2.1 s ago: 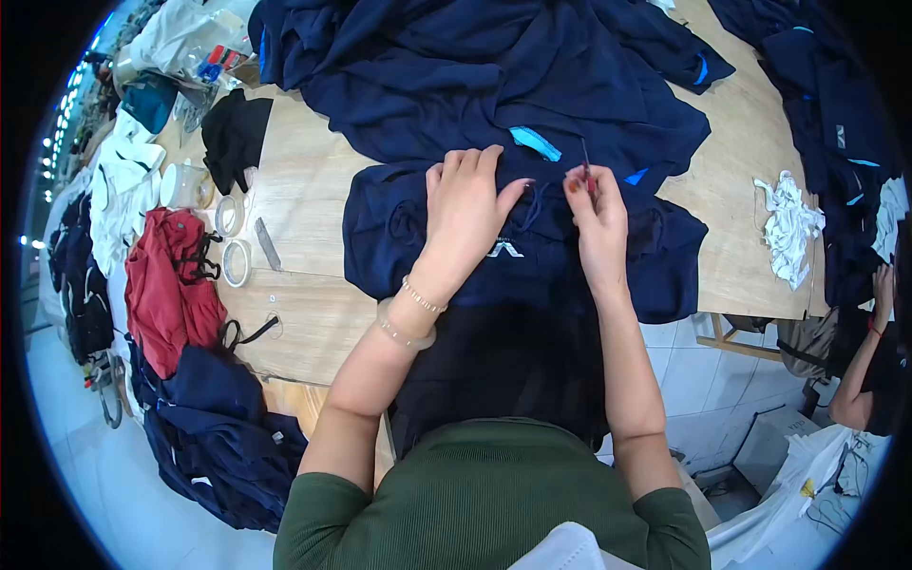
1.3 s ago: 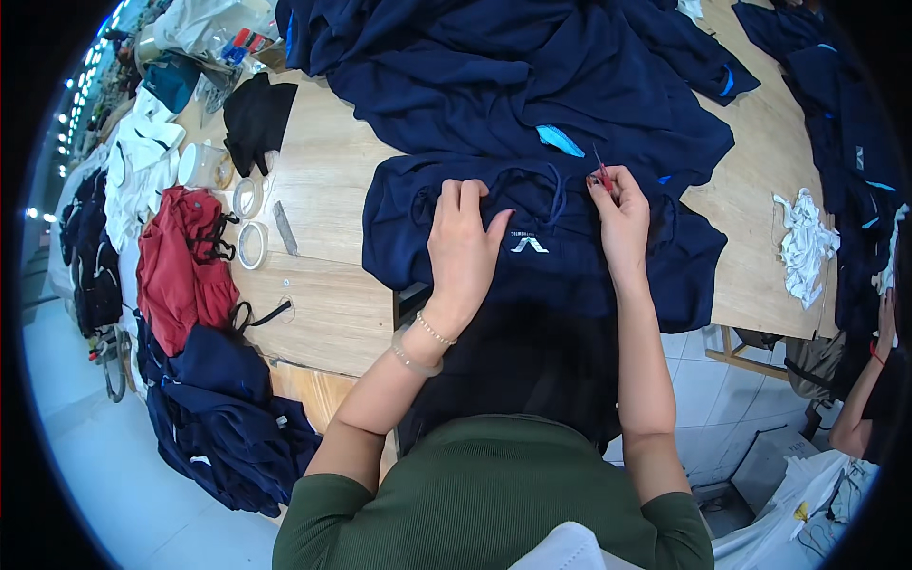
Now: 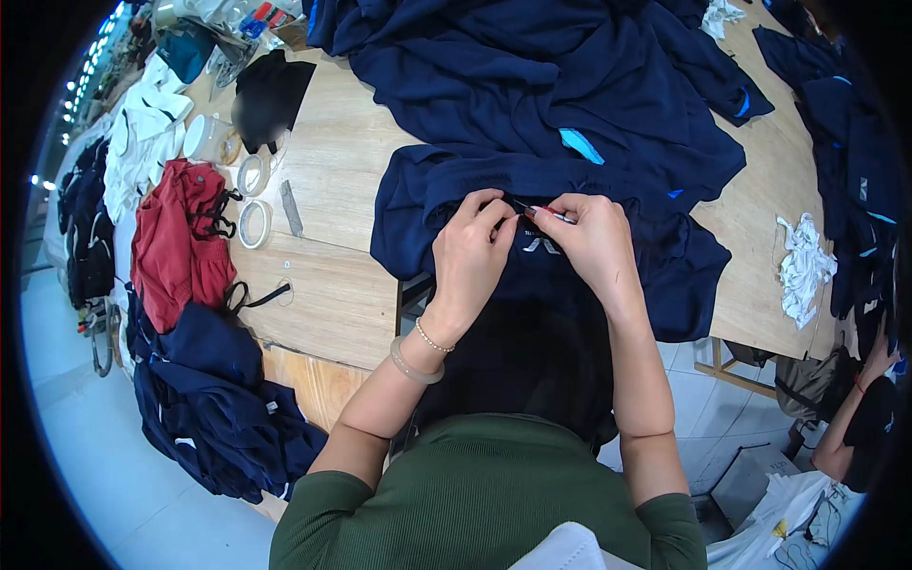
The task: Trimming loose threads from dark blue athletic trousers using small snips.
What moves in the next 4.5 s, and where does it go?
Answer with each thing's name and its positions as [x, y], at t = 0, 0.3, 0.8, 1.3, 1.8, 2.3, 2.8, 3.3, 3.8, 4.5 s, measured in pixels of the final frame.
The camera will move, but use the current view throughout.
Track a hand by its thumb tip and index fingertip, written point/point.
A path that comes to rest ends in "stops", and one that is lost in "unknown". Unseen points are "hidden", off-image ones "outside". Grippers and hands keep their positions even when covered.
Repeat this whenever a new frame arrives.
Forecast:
red-handled thread snips: [549, 214] [548, 209] [549, 199] [546, 201] [548, 202] [547, 202] [547, 199] [531, 213] [516, 214] [575, 177]
left hand: [509, 218]/[504, 215] [510, 214]/[504, 210] [511, 212]/[505, 208] [509, 212]/[503, 208] [507, 214]/[504, 209] [506, 215]/[502, 210] [503, 218]/[501, 214] [502, 248]/[499, 243] [501, 247]/[498, 242] [504, 226]/[501, 217]
right hand: [538, 213]/[550, 219] [538, 207]/[554, 210] [535, 198]/[551, 199] [534, 201]/[550, 204] [539, 203]/[554, 206] [537, 200]/[553, 204] [533, 196]/[549, 199] [532, 215]/[545, 224] [512, 213]/[523, 220] [579, 180]/[575, 200]

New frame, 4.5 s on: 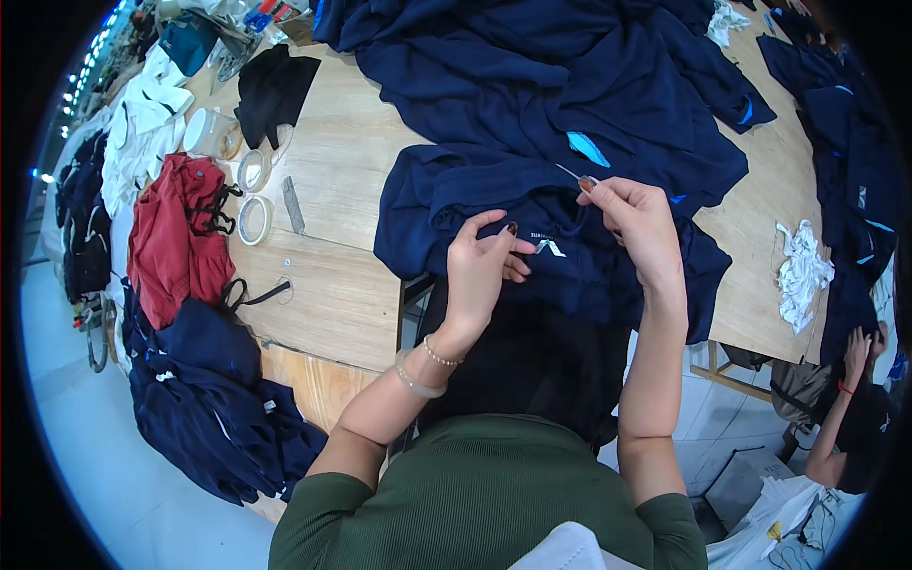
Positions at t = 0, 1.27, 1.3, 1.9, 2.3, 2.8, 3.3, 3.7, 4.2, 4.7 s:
dark blue athletic trousers: [553, 239] [525, 254] [524, 253] [556, 245] [558, 242] [565, 240] [534, 258] [525, 263] stops
red-handled thread snips: [584, 181] [536, 218] [523, 216] [483, 214] [482, 210] [495, 208] [502, 215] [483, 219] [475, 217] [477, 215]
left hand: [511, 228]/[507, 218] [443, 239]/[442, 231] [442, 237]/[440, 227] [451, 234]/[449, 218] [449, 227]/[445, 215] [449, 215]/[453, 215] [455, 225]/[455, 225] [457, 226]/[458, 225] [457, 229]/[457, 226] [450, 237]/[452, 234]
right hand: [588, 185]/[583, 204] [525, 214]/[522, 204] [510, 223]/[504, 211] [470, 220]/[461, 204] [469, 217]/[459, 205] [477, 225]/[468, 211] [504, 217]/[508, 232] [483, 222]/[500, 233] [477, 218]/[495, 228] [481, 215]/[497, 223]

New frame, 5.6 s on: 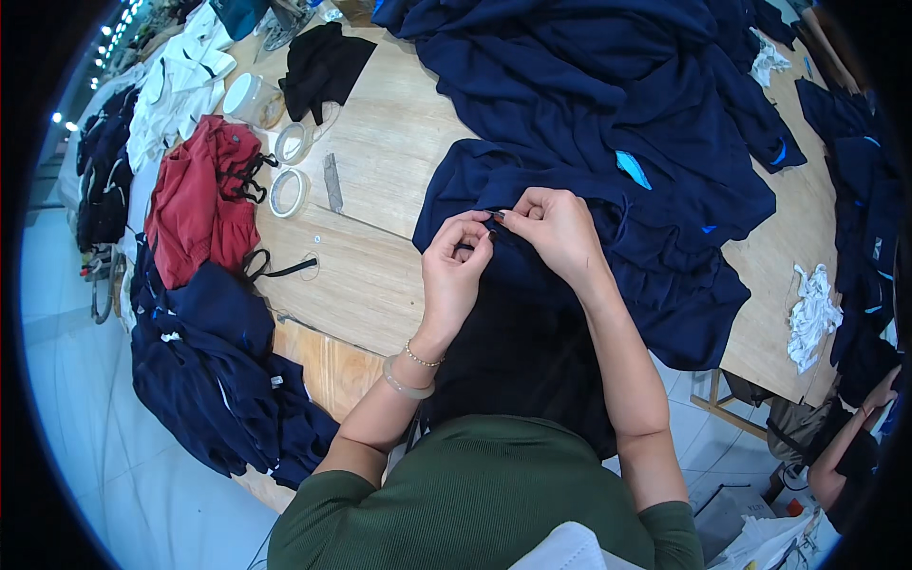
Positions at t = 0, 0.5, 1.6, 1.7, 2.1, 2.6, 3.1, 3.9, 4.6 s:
dark blue athletic trousers: [549, 271] [572, 248] [591, 257] [592, 256] [597, 258] [591, 260] [606, 256] [593, 251] [613, 259]
red-handled thread snips: [504, 214] [644, 197] [729, 246] [729, 246] [720, 287] [727, 256] [746, 254] [708, 294] [650, 269]
left hand: [487, 238]/[491, 237] [453, 354]/[454, 350] [472, 142]/[470, 142] [470, 144]/[469, 144] [468, 174]/[471, 176] [485, 195]/[484, 189] [499, 212]/[507, 181] [447, 192]/[441, 175] [589, 235]/[603, 231]
right hand: [506, 216]/[523, 225] [657, 206]/[643, 208] [716, 241]/[718, 249] [715, 240]/[717, 249] [705, 277]/[703, 279] [710, 258]/[704, 256] [715, 265]/[718, 251] [703, 290]/[713, 297] [651, 259]/[655, 250]

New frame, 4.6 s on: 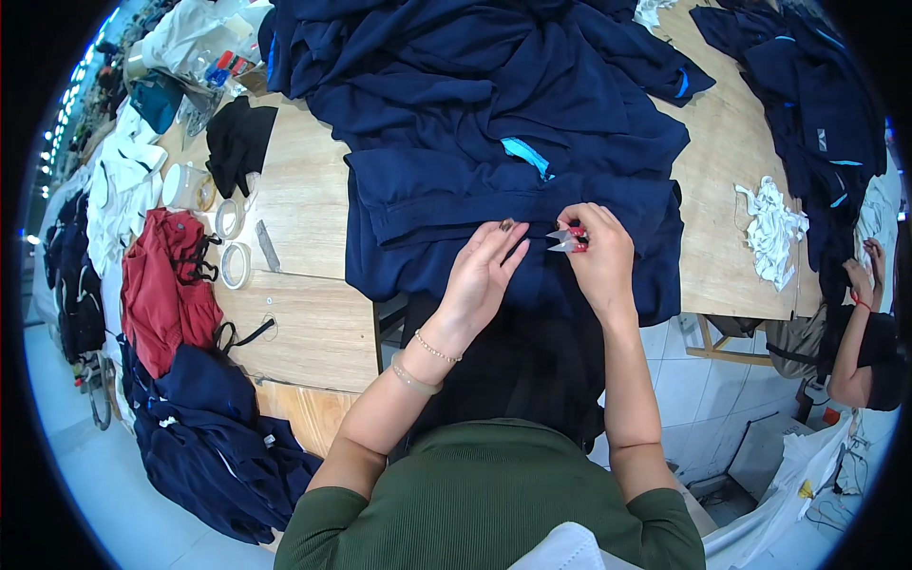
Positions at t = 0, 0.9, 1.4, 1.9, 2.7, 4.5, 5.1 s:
dark blue athletic trousers: [527, 242] [520, 239] [519, 239] [517, 239] [518, 238] [478, 112] [524, 220]
red-handled thread snips: [570, 239] [565, 197] [553, 199] [560, 194] [557, 196] hidden [673, 196]
left hand: [498, 227]/[513, 219] [496, 204]/[501, 190] [502, 210]/[504, 194] [502, 208]/[503, 192] [499, 207]/[502, 193] [60, 235]/[58, 214] [513, 223]/[521, 200]
right hand: [569, 229]/[569, 219] [566, 214]/[580, 185] [555, 215]/[570, 187] [561, 211]/[577, 186] [560, 208]/[575, 185] unknown

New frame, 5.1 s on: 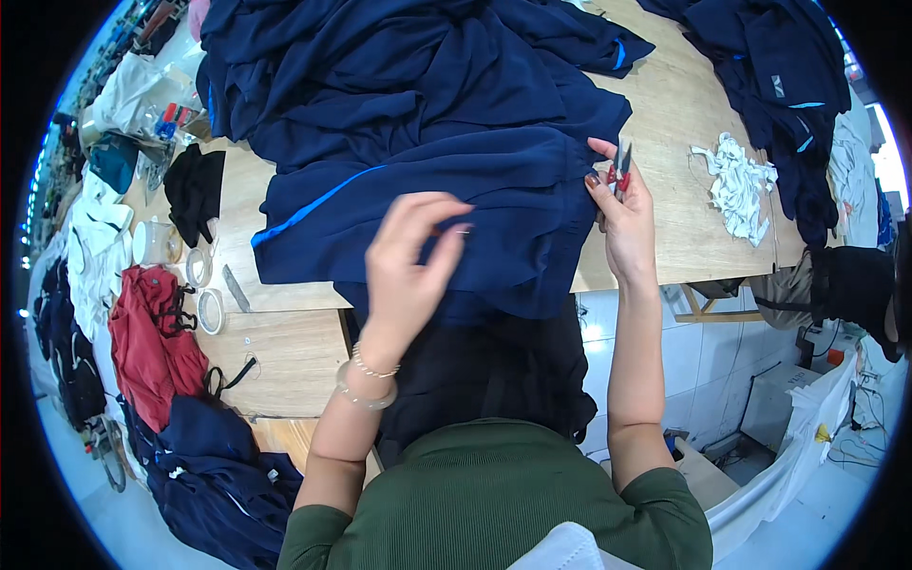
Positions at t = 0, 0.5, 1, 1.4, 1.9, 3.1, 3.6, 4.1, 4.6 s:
dark blue athletic trousers: [477, 221] [435, 220] [455, 233] [468, 251] [483, 243] [456, 234] [458, 239] [452, 243] [458, 238]
red-handled thread snips: [621, 171] [629, 185] [636, 181] [682, 182] [536, 205] [653, 164] [676, 179] [671, 185] [550, 169]
left hand: [453, 230]/[456, 206] [524, 241]/[515, 182] [464, 258]/[427, 178] [495, 233]/[498, 216] [473, 202]/[471, 205] [262, 277]/[273, 282] [261, 284]/[268, 287] [265, 292]/[270, 289] [323, 245]/[303, 203]
right hand: [588, 180]/[590, 147] [599, 190]/[599, 155] [616, 184]/[614, 160] [670, 190]/[669, 166] [545, 210]/[558, 201] [635, 157]/[632, 182] [644, 179]/[645, 175] [640, 188]/[643, 170] [546, 169]/[528, 150]

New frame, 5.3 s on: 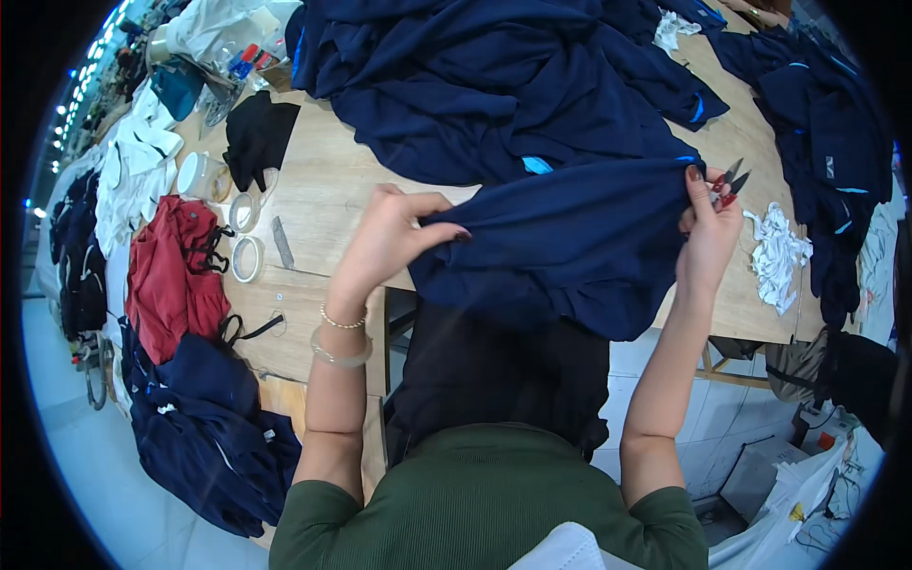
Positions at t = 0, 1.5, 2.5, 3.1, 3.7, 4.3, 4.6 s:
red-handled thread snips: [727, 188] [608, 273] [582, 241] [601, 233] [596, 231] [620, 206] [595, 238]
left hand: [457, 236]/[447, 227] [466, 228]/[484, 220] [495, 232]/[522, 227] [498, 240]/[521, 218] [509, 228]/[503, 201] [511, 238]/[529, 227] [512, 232]/[530, 222]
right hand: [690, 170]/[690, 168] [577, 260]/[583, 248] [567, 260]/[594, 244] [562, 263]/[602, 212] [572, 228]/[568, 224] [608, 216]/[614, 200] [583, 250]/[598, 229]

